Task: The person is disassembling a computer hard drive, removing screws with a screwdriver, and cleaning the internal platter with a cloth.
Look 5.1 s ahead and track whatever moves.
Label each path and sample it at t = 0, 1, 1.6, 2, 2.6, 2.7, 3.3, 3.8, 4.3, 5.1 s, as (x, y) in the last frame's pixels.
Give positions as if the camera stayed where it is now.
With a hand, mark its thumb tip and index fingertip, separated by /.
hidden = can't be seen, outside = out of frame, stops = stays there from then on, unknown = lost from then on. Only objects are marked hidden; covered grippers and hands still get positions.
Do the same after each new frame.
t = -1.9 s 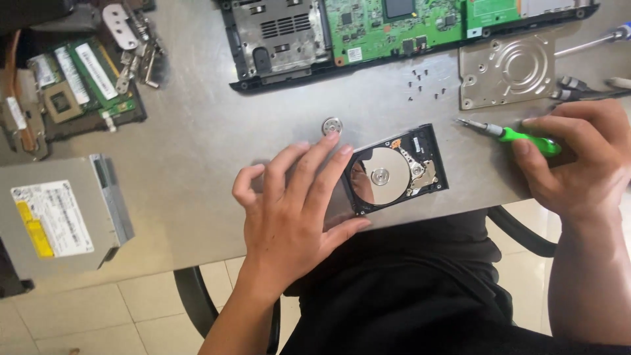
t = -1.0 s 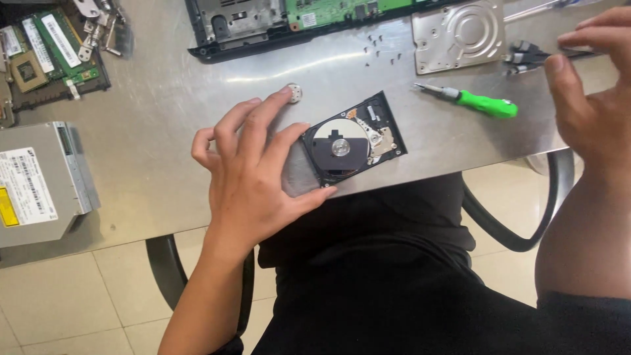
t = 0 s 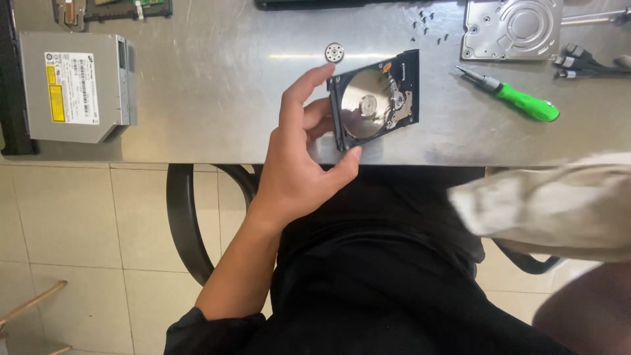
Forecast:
open black hard drive: (375, 101) (368, 93) (407, 145) (407, 145) (405, 140) (412, 145) (390, 134) (392, 133) (393, 137) (410, 118)
shiny round drive platter: (368, 104) (361, 89) (398, 139) (400, 137) (398, 131) (404, 134) (385, 124) (388, 123) (386, 127) (390, 116)
stained off-white cloth: outside (420, 158) (424, 131) (471, 157) (486, 132) (475, 137) (414, 150) (417, 150) (465, 150) (409, 153)
left hand: (357, 151)/(332, 70) (367, 96)/(331, 48) (416, 147)/(413, 103) (407, 142)/(395, 94) (406, 137)/(395, 89) (413, 141)/(402, 92) (395, 134)/(377, 86) (398, 134)/(381, 85) (390, 131)/(379, 84) (391, 125)/(366, 82)

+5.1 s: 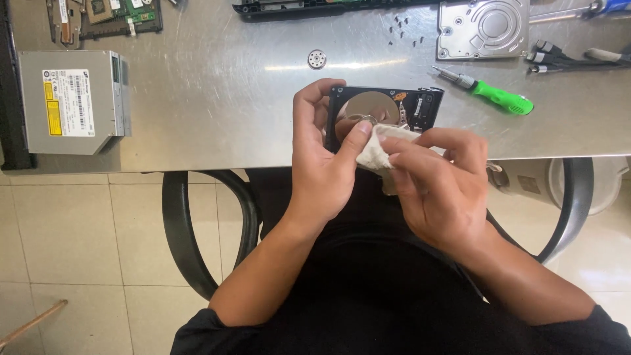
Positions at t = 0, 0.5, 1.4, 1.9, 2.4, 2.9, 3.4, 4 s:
open black hard drive: (383, 116) (371, 109) (406, 60) (412, 46) (431, 56) (399, 112) (393, 121) (389, 124)
shiny round drive platter: (368, 116) (353, 113) (384, 53) (333, 88) (273, 97) (289, 81) (311, 64) (320, 58)
stained off-white cloth: (385, 150) (453, 138) (619, 110) stops
left hand: (365, 124)/(340, 85) (343, 118)/(321, 78) (323, 57)/(339, 29) (282, 55)/(319, 22) (312, 77)/(258, 65) (334, 119)/(302, 49) (343, 126)/(343, 15) (347, 92)/(354, 9)

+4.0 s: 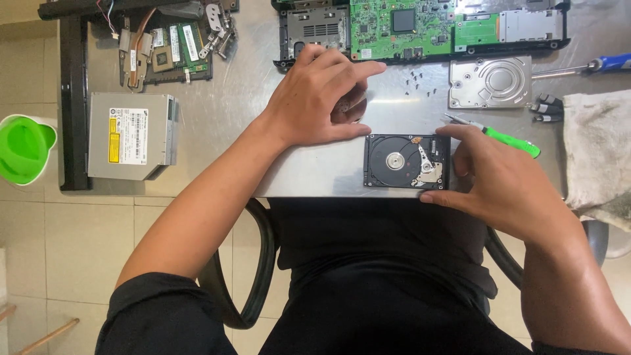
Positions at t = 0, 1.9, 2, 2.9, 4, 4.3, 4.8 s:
open black hard drive: (407, 162) (367, 225) (383, 229) (398, 265) (403, 245) (401, 244) (402, 217)
stained off-white cloth: (599, 156) hidden (585, 248) (423, 251) (440, 243) (420, 251) (592, 228)
left hand: (369, 133)/(379, 69) (336, 237)/(346, 159) (339, 219)/(377, 153) (387, 225)/(434, 210) (386, 209)/(421, 183) (390, 207)/(423, 183) (373, 186)/(398, 149)

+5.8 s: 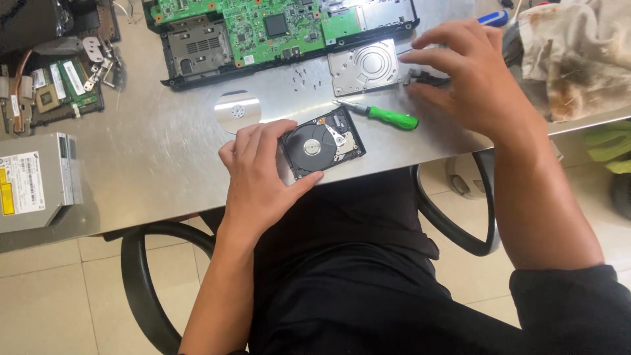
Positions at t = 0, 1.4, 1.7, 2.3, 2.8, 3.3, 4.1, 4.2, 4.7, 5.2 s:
silver metal drive cover: (364, 67) (366, 73) (369, 75) (353, 147) (349, 189) (354, 187) (355, 223) (362, 212) (357, 195) (362, 192)
left hand: (321, 178)/(295, 129) (322, 176)/(306, 146) (322, 175)/(302, 144) (327, 196)/(303, 134) (325, 192)/(328, 188) (329, 191)/(330, 187) (328, 213)/(311, 183) (341, 276)/(300, 157) (358, 225)/(327, 162) (339, 201)/(332, 184)
right hand: (411, 92)/(404, 58) (384, 89)/(380, 51) (385, 108)/(391, 73) (389, 145)/(369, 152) (350, 184)/(354, 185) (351, 186)/(362, 188) (356, 224)/(357, 222) (368, 217)/(369, 218) (375, 200)/(376, 160) (362, 192)/(377, 186)

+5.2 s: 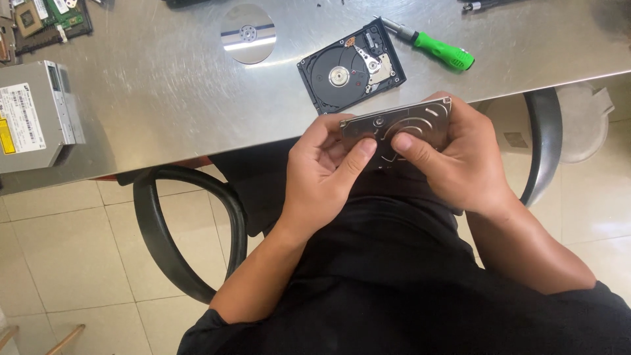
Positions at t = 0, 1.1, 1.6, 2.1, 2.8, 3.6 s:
silver metal drive cover: (396, 136) (412, 166) (407, 160) (389, 160) (368, 168) (363, 162)
left hand: (370, 145)/(363, 125) (382, 178)/(378, 174) (380, 207)/(350, 108) (375, 216)/(360, 101) (372, 159)/(362, 139) (376, 160)/(369, 147)
right hand: (396, 136)/(413, 129) (424, 176)/(407, 167) (427, 192)/(413, 187) (383, 184)/(370, 162) (392, 137)/(391, 114) (391, 154)/(392, 154)

